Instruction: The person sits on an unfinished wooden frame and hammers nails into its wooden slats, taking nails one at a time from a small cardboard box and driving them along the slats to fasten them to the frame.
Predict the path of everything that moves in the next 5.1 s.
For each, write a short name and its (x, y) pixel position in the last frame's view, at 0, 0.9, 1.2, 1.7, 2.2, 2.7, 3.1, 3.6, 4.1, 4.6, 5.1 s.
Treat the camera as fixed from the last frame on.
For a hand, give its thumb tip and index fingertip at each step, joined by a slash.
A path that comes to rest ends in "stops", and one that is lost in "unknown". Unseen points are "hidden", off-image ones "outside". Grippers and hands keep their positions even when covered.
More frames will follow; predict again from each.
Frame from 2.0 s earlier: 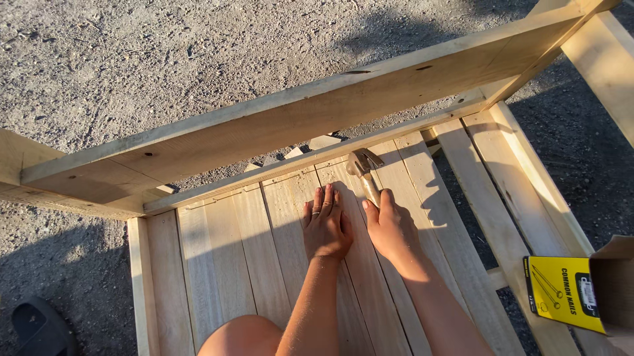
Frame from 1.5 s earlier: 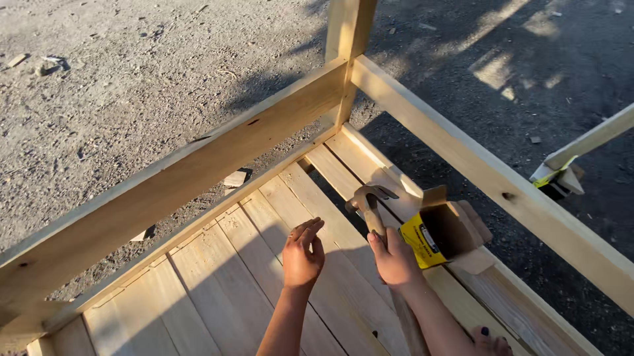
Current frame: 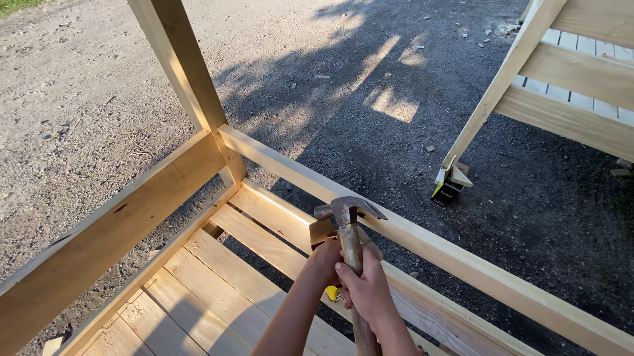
claw hammer with wooden handle: (351, 249) (267, 282) (237, 286) (224, 284) (222, 286) (221, 286) (222, 286) (223, 286) (206, 278) (177, 268) (180, 272)
small steel nail: hidden (206, 302) (153, 311) (155, 283) (159, 282) hidden hidden hidden hidden hidden hidden
left hand: (354, 261)/(351, 252) (212, 292)/(212, 293) (157, 300)/(157, 302) (157, 274)/(158, 274) (162, 276)/(160, 278) (165, 270)/(163, 272) (165, 271)/(165, 273) stops
right hand: (337, 264)/(342, 253) (259, 301)/(269, 288) (231, 301)/(244, 291) (223, 301)/(233, 290) (221, 303)/(232, 293) (220, 303)/(230, 293) (220, 303)/(231, 292) (221, 302)/(231, 294) (204, 291)/(219, 288) (177, 283)/(191, 273) (182, 285)/(197, 277)

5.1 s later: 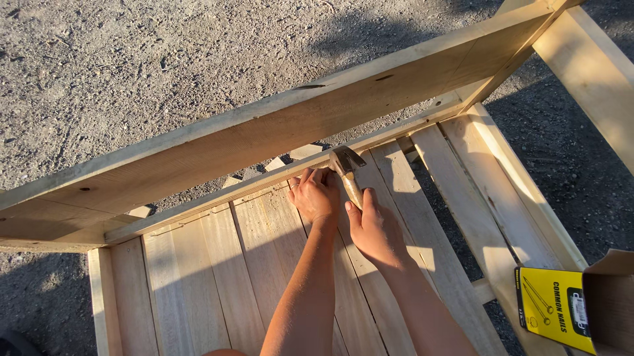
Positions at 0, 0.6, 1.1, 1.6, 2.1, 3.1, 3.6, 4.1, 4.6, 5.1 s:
claw hammer with wooden handle: (352, 188) (366, 194) (351, 187) (358, 189) (540, 255) (618, 308) outside (625, 308) (544, 280) (413, 241)
small steel nail: hidden hidden hidden hidden hidden hidden hidden (552, 289) (497, 295) (335, 204)
left hand: (327, 174)/(328, 173) (337, 214)/(330, 193) (340, 216)/(331, 194) (339, 215)/(331, 190) (436, 211)/(436, 194) (565, 284)/(543, 274) (603, 296)/(589, 281) (551, 282)/(541, 281) (485, 288)/(487, 289) (342, 207)/(342, 198)
right hand: (349, 205)/(364, 203) (361, 209)/(375, 211) (344, 199)/(360, 195) (353, 205)/(368, 206) (515, 261)/(516, 268) (593, 327)/(623, 294) outside (586, 319)/(600, 311) (514, 295)/(525, 286) (407, 258)/(421, 257)

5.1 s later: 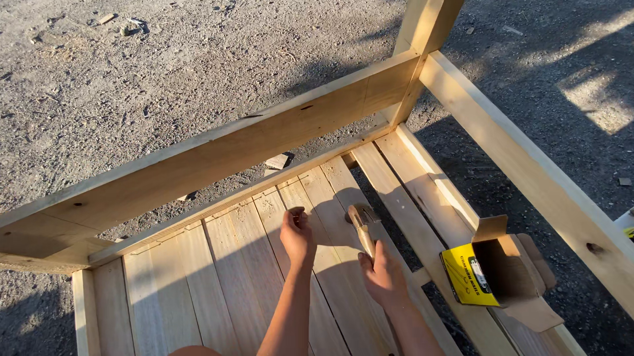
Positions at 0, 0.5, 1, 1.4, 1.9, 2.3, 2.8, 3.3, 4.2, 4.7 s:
claw hammer with wooden handle: (367, 240) (350, 219) (350, 219) (351, 219) (352, 219) (352, 217) (330, 190) (348, 202) (338, 190) (326, 184)
small steel nail: (298, 216) (300, 183) (302, 185) (305, 186) (305, 185) (306, 183) (308, 184) (309, 184) hidden hidden
left hand: (304, 217)/(304, 210) (305, 179)/(303, 177) (308, 179)/(304, 181) (311, 181)/(309, 179) (311, 181)/(309, 181) (313, 180)/(310, 180) (311, 183)/(310, 181) (313, 182)/(311, 180) (326, 223)/(317, 202) (324, 219)/(318, 199)
right hand: (363, 255)/(375, 254) (346, 231)/(358, 229) (346, 233)/(358, 230) (347, 233)/(358, 233) (347, 232)/(359, 229) (347, 230)/(359, 231) (327, 203)/(340, 205) (342, 211)/(353, 216) (332, 200)/(343, 202) (323, 198)/(336, 199)

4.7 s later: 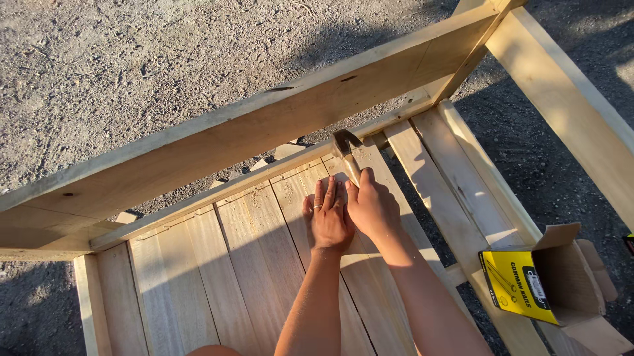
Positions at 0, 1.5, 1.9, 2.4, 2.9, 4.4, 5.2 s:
claw hammer with wooden handle: (353, 168) (575, 288) (581, 277) (587, 275) (565, 268) (418, 208) (406, 211)
small steel nail: hidden hidden hidden hidden (514, 280) (353, 166) (345, 154)
left hand: (346, 205)/(339, 182) (493, 260)/(485, 252) (507, 256)/(500, 250) (523, 252)/(520, 246) (516, 277)/(517, 278) (356, 164)/(352, 162) (351, 148)/(347, 150)
right hand: (349, 183)/(363, 185) (565, 315)/(565, 281) (566, 305)/(568, 273) (567, 300)/(572, 265) (539, 281)/(546, 266) (407, 222)/(419, 221) (395, 224)/(404, 220)

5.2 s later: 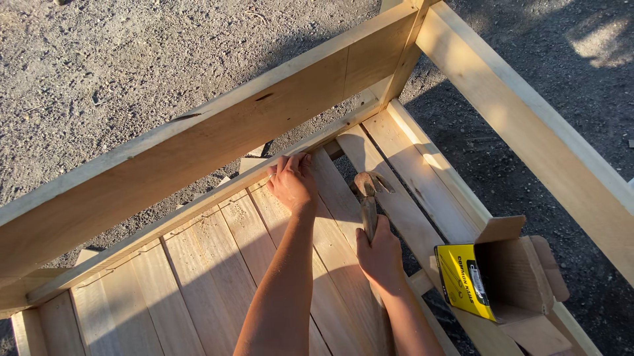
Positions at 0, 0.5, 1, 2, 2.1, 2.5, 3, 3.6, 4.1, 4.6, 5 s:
claw hammer with wooden handle: (369, 214) (368, 213) (368, 212) (334, 175) (335, 174) (351, 200) (347, 194) (351, 181) (339, 174) (394, 216) (510, 250)
left hand: (308, 155)/(305, 157) (308, 154)/(305, 156) (312, 156)/(309, 157) (312, 161)/(312, 158) (312, 160)/(312, 160) (314, 159)/(313, 157) (321, 220)/(319, 198) (335, 229)/(331, 201) (335, 228)/(331, 205) (326, 221)/(324, 204) (468, 237)/(480, 236)
right hand: (359, 229)/(370, 223) (359, 229)/(370, 225) (359, 229)/(371, 224) (329, 189)/(343, 189) (330, 188)/(344, 189) (344, 216)/(357, 218) (340, 211)/(355, 213) (349, 205)/(362, 210) (335, 194)/(350, 196) (388, 236)/(392, 248) (495, 293)/(502, 274)

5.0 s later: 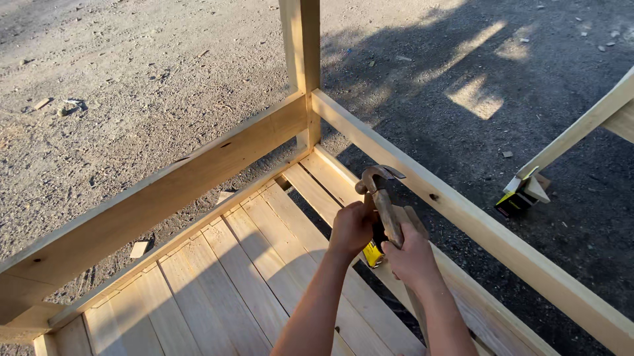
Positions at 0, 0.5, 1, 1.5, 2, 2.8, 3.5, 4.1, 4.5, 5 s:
claw hammer with wooden handle: (387, 216) (413, 233) (409, 228) (436, 229) (484, 237) (555, 265) (378, 227) (329, 221) (329, 221) (322, 220)
small steel nail: hidden hidden hidden hidden (465, 264) (534, 279) (320, 204) (284, 192) (284, 178) (286, 181)
left hand: (366, 216)/(373, 214) (387, 242)/(385, 234) (394, 232)/(388, 231) (396, 238)/(398, 231) (466, 262)/(453, 255) (526, 279)/(524, 274) (318, 201)/(320, 196) (287, 185)/(285, 186) (286, 175)/(285, 173) (287, 180)/(285, 179)
right hand: (384, 244)/(390, 233) (403, 255)/(403, 246) (396, 251)/(398, 238) (420, 250)/(422, 240) (469, 266)/(478, 259) (545, 286)/(555, 274) (363, 239)/(364, 242) (323, 232)/(328, 239) (324, 235)/(332, 240) (318, 234)/(326, 237)

